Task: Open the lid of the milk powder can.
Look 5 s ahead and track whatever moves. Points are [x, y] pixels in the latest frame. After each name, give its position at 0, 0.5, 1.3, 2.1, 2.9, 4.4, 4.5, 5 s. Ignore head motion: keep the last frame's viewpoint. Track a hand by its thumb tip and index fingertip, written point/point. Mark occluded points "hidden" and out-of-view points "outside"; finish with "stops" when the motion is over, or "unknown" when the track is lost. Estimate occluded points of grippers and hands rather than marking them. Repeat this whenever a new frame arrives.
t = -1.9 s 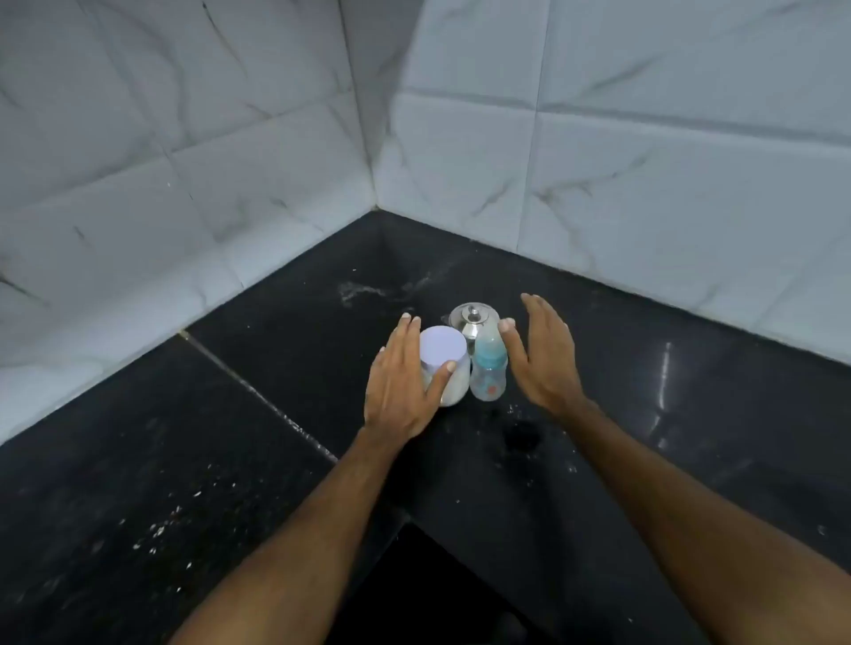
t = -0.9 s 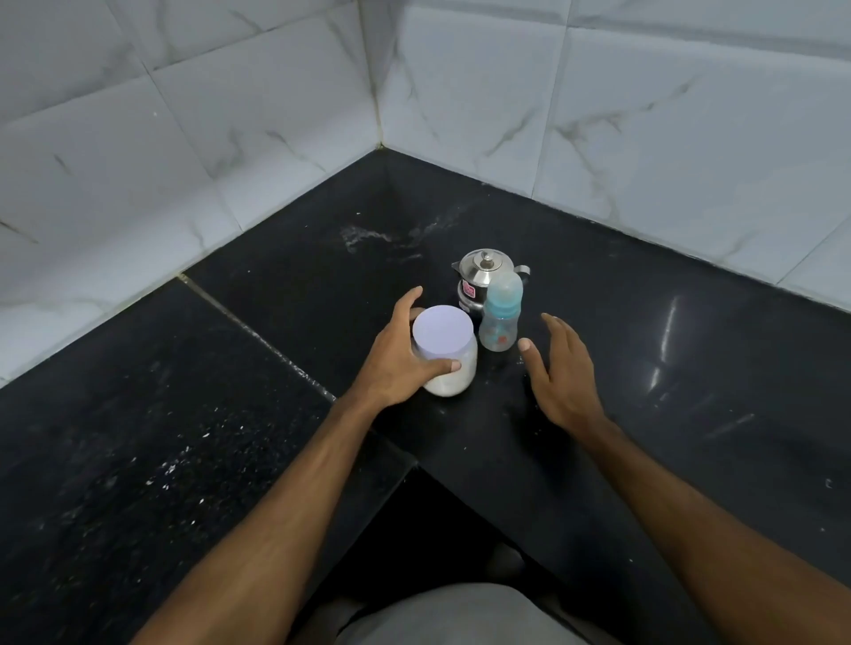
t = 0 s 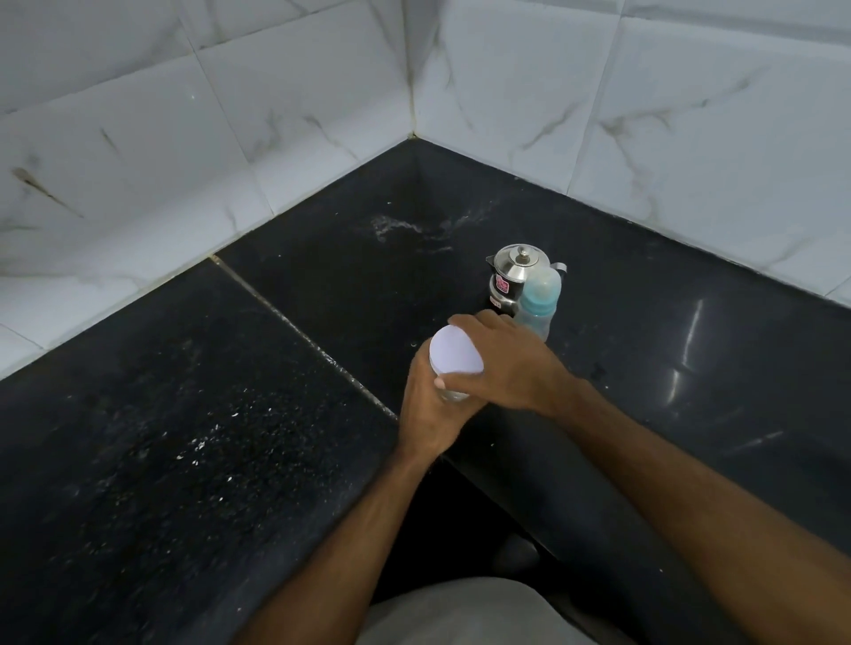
lavender jar lid: [459, 351] [444, 342] [443, 347] [443, 345] [442, 348] [442, 346] [442, 343] [452, 309]
left hand: [496, 396]/[452, 338] [486, 391]/[435, 335] [467, 397]/[431, 334] [470, 399]/[437, 334] [473, 398]/[435, 332] [478, 392]/[433, 336] [478, 392]/[435, 335] [470, 392]/[439, 337]
right hand: [437, 374]/[449, 313] [414, 361]/[444, 313] [429, 377]/[414, 311] [426, 373]/[425, 311] [426, 370]/[419, 316] [420, 371]/[429, 306] [415, 368]/[430, 298] [430, 338]/[442, 277]

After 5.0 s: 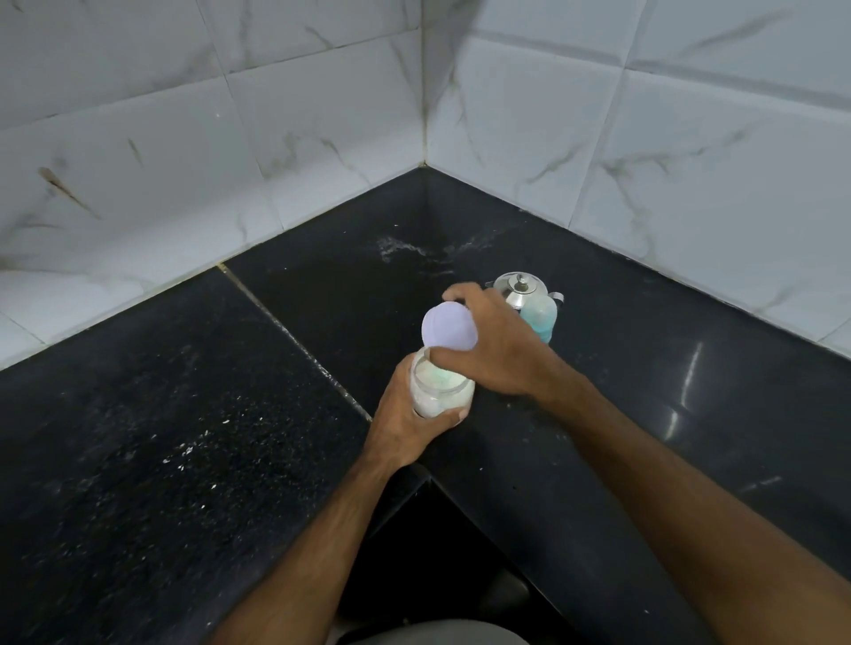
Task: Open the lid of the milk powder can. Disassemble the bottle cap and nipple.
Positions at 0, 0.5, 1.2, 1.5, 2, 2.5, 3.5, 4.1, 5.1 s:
lavender jar lid: [449, 328] [505, 435] [509, 463] stops
clear baby bottle body: [530, 354] [530, 354] [530, 354] [530, 354] [528, 356] [532, 361] [544, 392] stops
clear dome bottle cap: [539, 310] [539, 310] [539, 310] [539, 310] [542, 312] [547, 314] [568, 351] [580, 341] [662, 383]
teal bottle ring with nipple: [539, 328] [539, 328] [539, 328] [539, 328] [535, 331] [538, 333] [550, 371] [547, 373] [550, 367]
left hand: [463, 413]/[436, 356] [464, 416]/[433, 356] [470, 421]/[429, 357] [475, 419]/[419, 354] [529, 373]/[508, 319] [554, 405]/[538, 358] [571, 390]/[549, 353] [577, 393]/[559, 357] [573, 400]/[551, 354]
right hand: [426, 356]/[442, 297] [485, 466]/[516, 409] [492, 489]/[527, 413] [517, 434]/[547, 382] [534, 336]/[560, 299] [531, 336]/[542, 295] [546, 373]/[549, 333] [556, 372]/[551, 330] [631, 406]/[642, 367]

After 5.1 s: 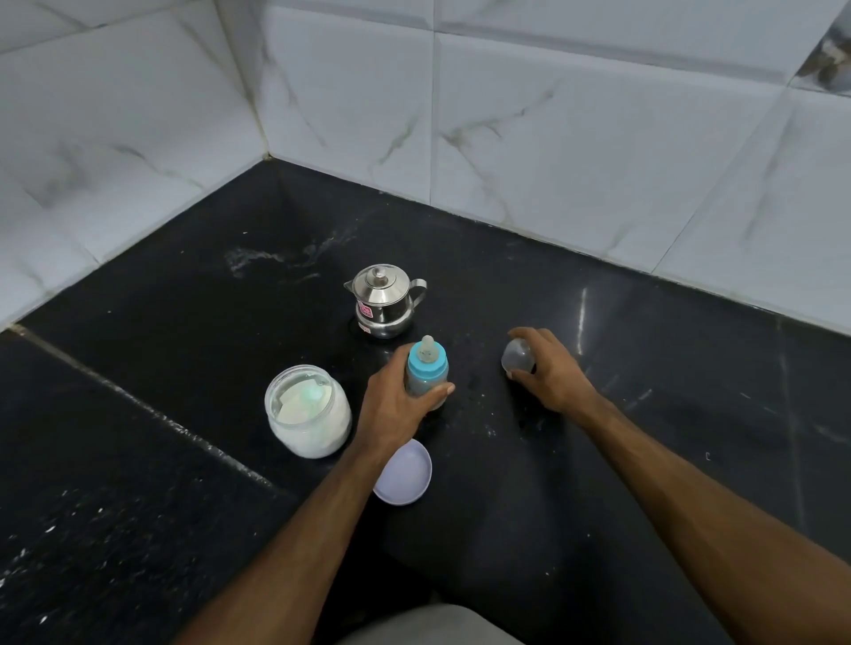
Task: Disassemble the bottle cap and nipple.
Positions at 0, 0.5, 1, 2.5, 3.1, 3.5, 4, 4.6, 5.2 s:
right hand: [509, 375]/[511, 334] [398, 368]/[423, 336] [405, 365]/[414, 335] [417, 377]/[399, 335] [411, 373]/[408, 337] [409, 375]/[404, 334] [421, 372]/[404, 344] [413, 373]/[402, 328] [424, 376]/[404, 344]

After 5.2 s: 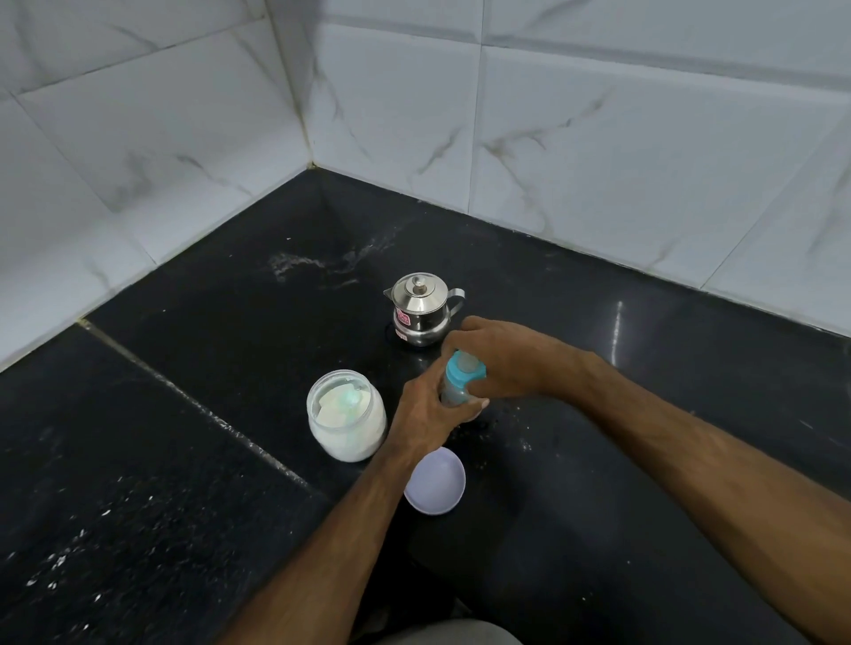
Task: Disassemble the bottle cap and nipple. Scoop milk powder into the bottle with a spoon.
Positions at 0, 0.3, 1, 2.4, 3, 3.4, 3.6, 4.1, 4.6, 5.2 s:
clear baby bottle body: [457, 395] [456, 393] [461, 382] [464, 384] [485, 388] [484, 393] [483, 394] [476, 392] stops
teal bottle ring with nipple: [464, 367] [464, 363] [520, 366] [554, 409] stops
left hand: [486, 398]/[462, 361] [480, 401]/[468, 370] [484, 400]/[465, 360] [486, 401]/[465, 359] [509, 411]/[489, 363] [463, 443]/[440, 393] [434, 455]/[420, 424] [352, 440]/[318, 453] [371, 443]/[331, 383] [372, 456]/[325, 396]
right hand: [462, 384]/[443, 352] [453, 384]/[441, 339] [504, 385]/[504, 334] [539, 433]/[551, 360] [535, 410]/[551, 348] [526, 382]/[546, 342] [486, 395]/[501, 367] [419, 426]/[419, 408] [386, 411]/[380, 396] [346, 446]/[345, 443]

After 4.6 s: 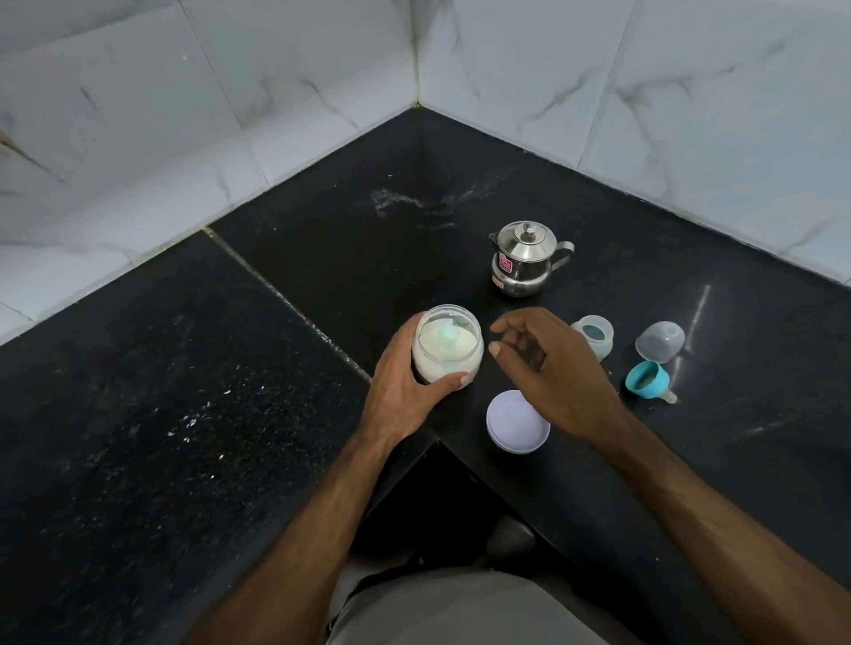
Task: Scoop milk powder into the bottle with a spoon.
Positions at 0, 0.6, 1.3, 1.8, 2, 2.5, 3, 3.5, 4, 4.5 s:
small mint green scoop: [449, 332] [452, 337] [453, 335] [453, 334] [452, 334] [447, 334] [443, 333] [433, 344] [429, 355] [435, 336]
right hand: [496, 345]/[493, 330] [448, 372]/[442, 371] [444, 359]/[451, 371] [494, 397]/[441, 358] [476, 382]/[438, 362] [464, 372]/[428, 353] [463, 347]/[449, 345] [456, 340]/[457, 341] [445, 343]/[452, 346] [465, 318]/[474, 315]

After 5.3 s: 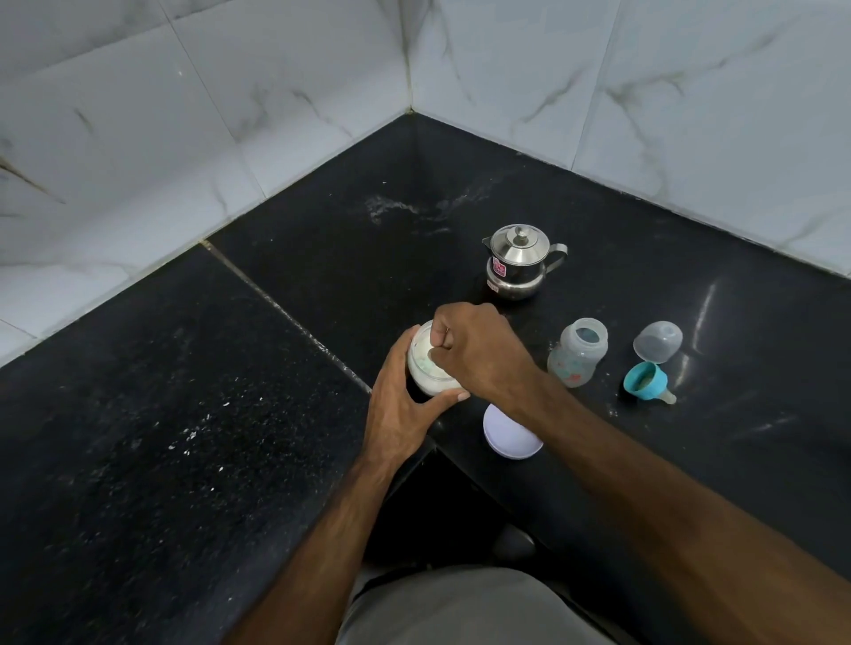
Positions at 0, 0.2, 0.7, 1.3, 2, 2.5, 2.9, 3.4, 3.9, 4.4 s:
small mint green scoop: [427, 358] [427, 355] [432, 363] [440, 339] [436, 345] [438, 341] [439, 353] [440, 343] [435, 356] [431, 347]
right hand: [432, 344]/[433, 337] [438, 346]/[440, 342] [440, 343]/[439, 340] [468, 320]/[478, 315] [466, 326]/[474, 320] [466, 322]/[473, 314] [459, 338]/[467, 332] [473, 326]/[482, 321] [439, 342]/[442, 341] [459, 325]/[469, 321]

